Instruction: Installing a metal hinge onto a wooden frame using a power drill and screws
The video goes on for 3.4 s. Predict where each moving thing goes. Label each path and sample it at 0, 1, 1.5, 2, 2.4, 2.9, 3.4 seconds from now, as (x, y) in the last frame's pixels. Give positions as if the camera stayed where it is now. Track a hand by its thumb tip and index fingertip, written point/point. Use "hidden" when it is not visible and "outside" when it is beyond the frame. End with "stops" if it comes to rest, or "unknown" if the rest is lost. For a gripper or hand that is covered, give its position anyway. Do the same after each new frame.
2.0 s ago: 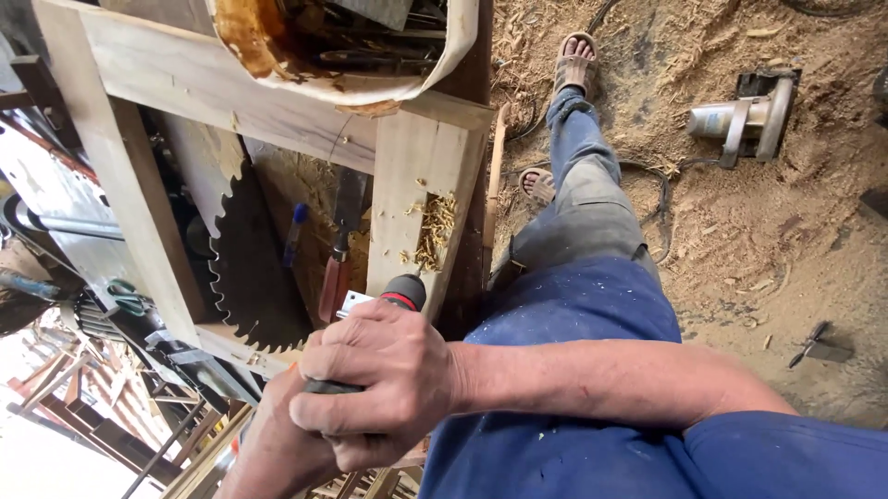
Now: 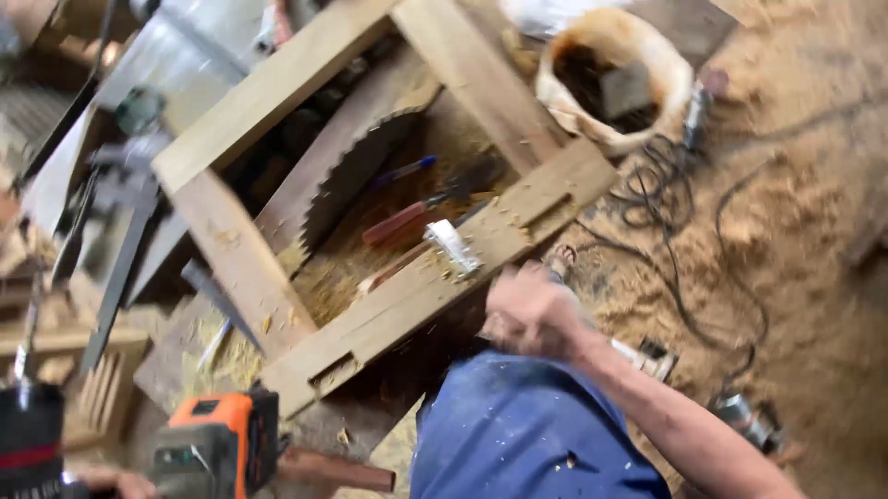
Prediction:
black and orange cordless drill: hidden outside (41, 26) (102, 58) (157, 78) (157, 78) hidden
small metal hinge: (452, 247) (452, 247) (452, 247) (452, 247) (458, 245) (477, 204) (656, 37)
right hand: (496, 321)/(500, 297) (538, 256)/(537, 233) unknown

